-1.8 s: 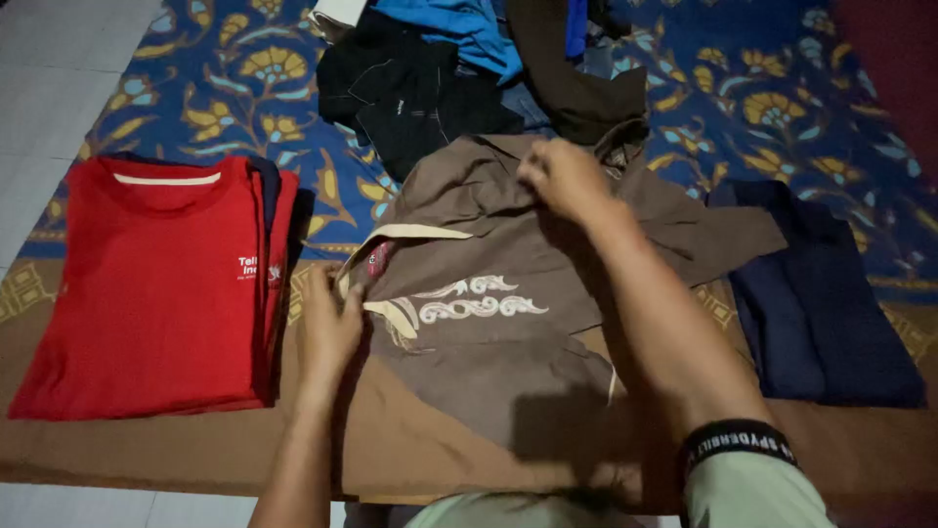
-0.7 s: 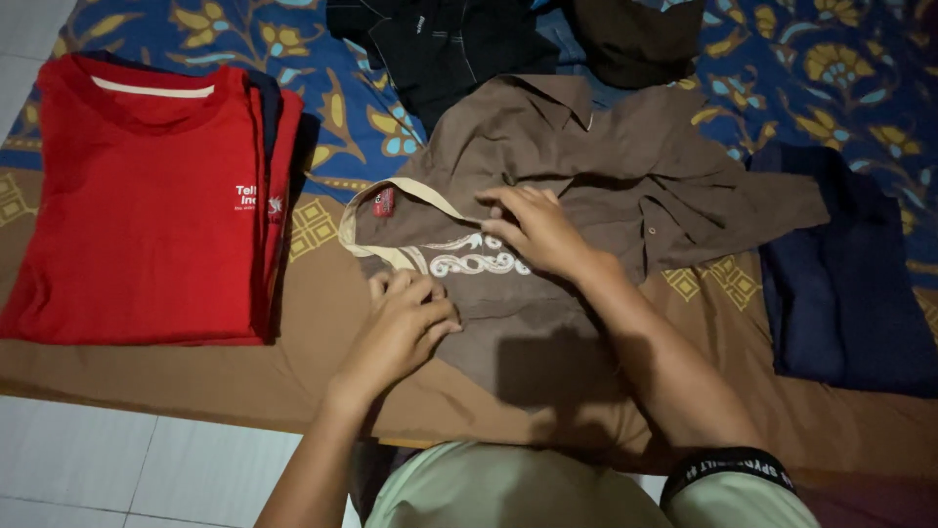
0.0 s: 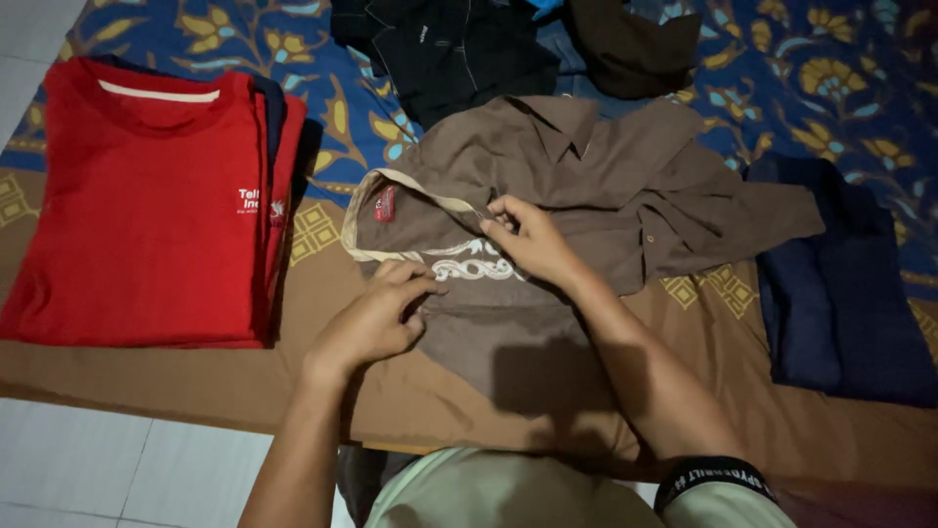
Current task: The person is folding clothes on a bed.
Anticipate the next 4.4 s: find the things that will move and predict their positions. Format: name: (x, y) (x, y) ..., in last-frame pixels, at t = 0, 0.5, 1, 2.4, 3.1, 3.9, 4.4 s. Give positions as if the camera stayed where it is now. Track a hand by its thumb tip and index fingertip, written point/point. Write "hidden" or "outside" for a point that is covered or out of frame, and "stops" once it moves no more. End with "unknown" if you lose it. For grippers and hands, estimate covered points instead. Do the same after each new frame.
left hand: (414, 316)/(441, 290) (457, 264)/(446, 258) (456, 236)/(452, 230) (451, 237)/(446, 233) (455, 246)/(455, 236) (460, 251)/(455, 241) (453, 243)/(457, 235)
right hand: (483, 225)/(488, 219) (472, 227)/(469, 224) (466, 247)/(478, 245) (464, 244)/(460, 250) (467, 246)/(466, 249) stops

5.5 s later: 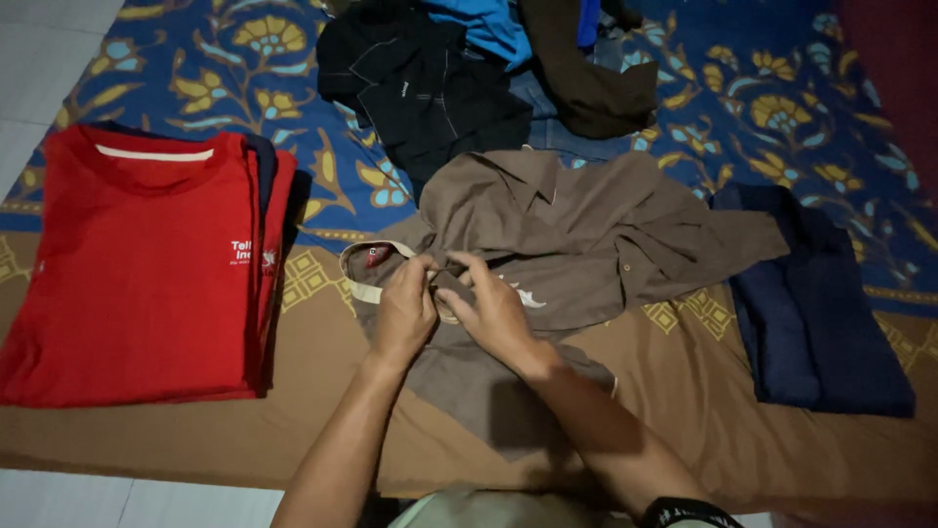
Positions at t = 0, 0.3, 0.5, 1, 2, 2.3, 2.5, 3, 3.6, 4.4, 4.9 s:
left hand: (424, 276)/(431, 262) (378, 269)/(384, 249) (393, 274)/(390, 254) (472, 282)/(470, 259) (455, 261)/(452, 260) (452, 261)/(450, 262) (451, 260)/(448, 267) (453, 265)/(451, 273) (452, 272)/(450, 273) (455, 281)/(457, 270) (454, 266)/(451, 260)
right hand: (444, 289)/(455, 261) (501, 287)/(508, 272) (505, 285)/(509, 280) (527, 247)/(531, 222) (464, 299)/(478, 290) (467, 282)/(469, 288) (468, 277)/(468, 285) (469, 276)/(470, 276) (470, 278)/(476, 263) (475, 277)/(477, 270) (466, 286)/(472, 288)

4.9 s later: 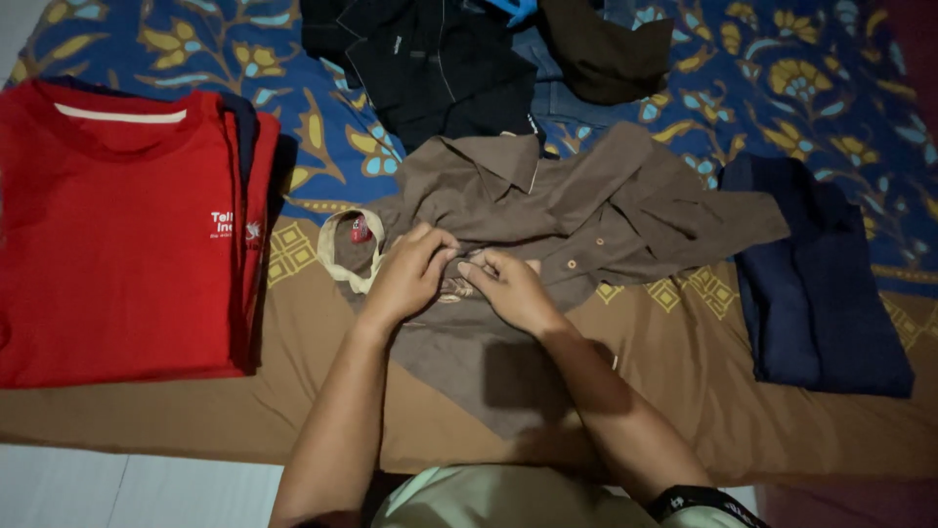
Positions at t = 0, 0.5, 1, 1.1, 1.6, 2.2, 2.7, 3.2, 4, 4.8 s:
left hand: (450, 249)/(448, 243) (455, 253)/(454, 248) (463, 258)/(457, 248) (461, 258)/(457, 249) (457, 256)/(458, 250) (455, 245)/(452, 239) (450, 253)/(453, 240) (445, 247)/(445, 237) (380, 262)/(376, 248) (453, 251)/(450, 246)
right hand: (463, 269)/(469, 271) (466, 258)/(468, 265) (470, 259)/(468, 261) (470, 259)/(468, 259) (473, 256)/(482, 245) (464, 254)/(471, 249) (461, 252)/(474, 246) (453, 251)/(464, 243) (504, 222)/(510, 198) (466, 282)/(476, 265)

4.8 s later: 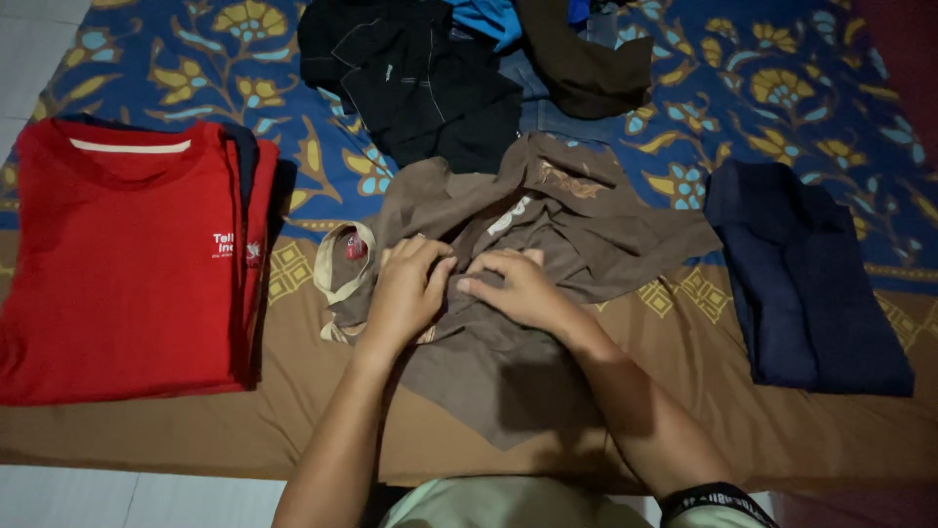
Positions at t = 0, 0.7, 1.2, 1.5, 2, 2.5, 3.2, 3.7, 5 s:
left hand: (450, 260)/(447, 256) (453, 261)/(447, 250) (454, 264)/(448, 253) (450, 260)/(444, 253) (449, 261)/(445, 252) (446, 258)/(440, 250) (450, 267)/(445, 262) (450, 266)/(447, 262) (420, 265)/(431, 255)
right hand: (464, 290)/(473, 274) (465, 300)/(472, 277) (470, 300)/(460, 284) (472, 301)/(475, 282) (477, 296)/(485, 286) (483, 304)/(493, 284) (470, 286)/(472, 296) (466, 272)/(466, 276) (501, 278)/(512, 245)

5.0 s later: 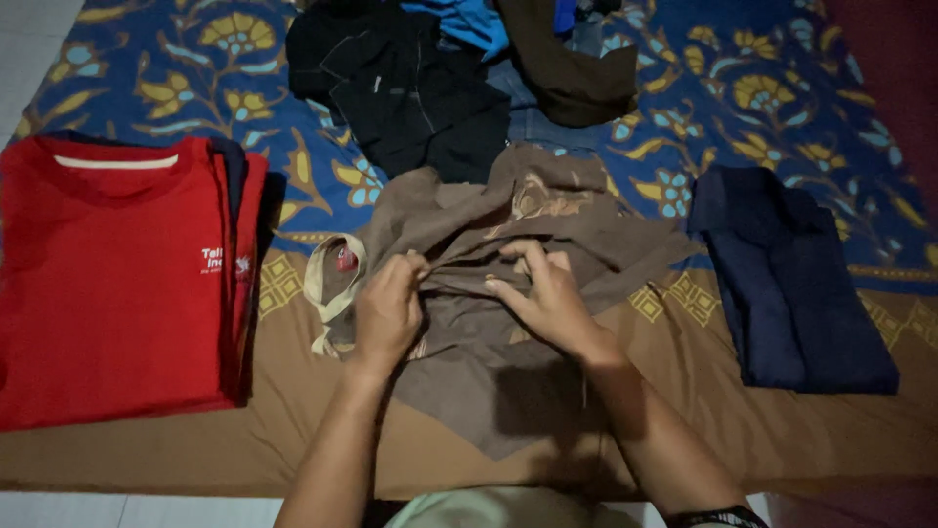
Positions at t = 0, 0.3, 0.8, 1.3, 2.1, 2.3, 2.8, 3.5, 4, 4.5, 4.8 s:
left hand: (412, 274)/(422, 265) (430, 276)/(424, 263) (466, 252)/(459, 239) (476, 261)/(479, 256) (490, 275)/(486, 267) (491, 272)/(487, 265) (492, 272)/(490, 264) (491, 276)/(484, 271) (487, 267)/(484, 265) stops
right hand: (493, 286)/(503, 253) (503, 294)/(513, 287) (497, 305)/(507, 297) (496, 299)/(504, 294) (502, 293)/(503, 299) (505, 280)/(502, 282) (503, 275)/(502, 277) (503, 281)/(504, 271) (508, 279)/(510, 266) (500, 280)/(504, 267) (497, 273)/(502, 265)

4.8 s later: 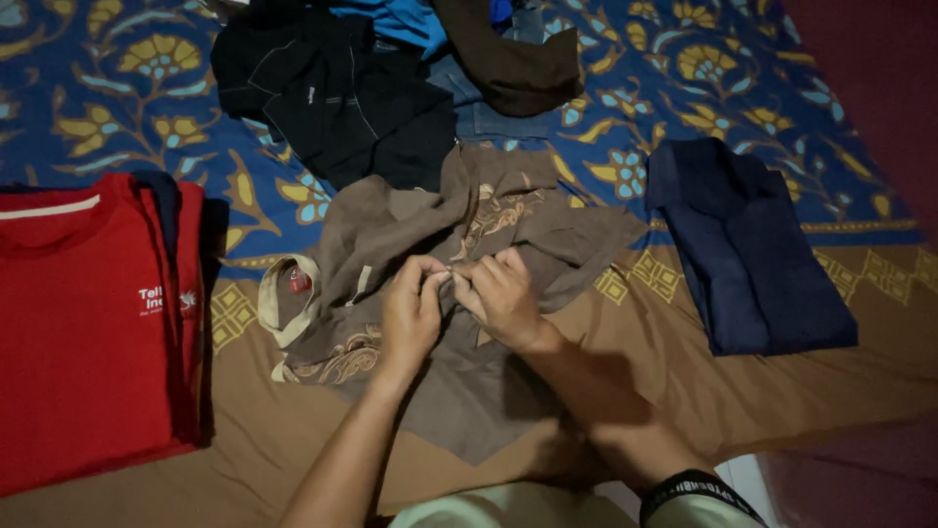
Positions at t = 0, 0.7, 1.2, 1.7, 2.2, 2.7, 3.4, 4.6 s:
left hand: (439, 274)/(439, 273) (435, 271)/(435, 264) (397, 284)/(398, 274) (487, 270)/(478, 237) (460, 228)/(467, 235) (496, 262)/(507, 256) (495, 254)/(489, 235) (502, 271)/(500, 260)
right hand: (454, 279)/(457, 270) (457, 285)/(460, 273) (511, 281)/(532, 269) (496, 329)/(510, 312) (539, 286)/(534, 287) (522, 260)/(529, 248) (517, 281)/(508, 262) (525, 298)/(527, 293)

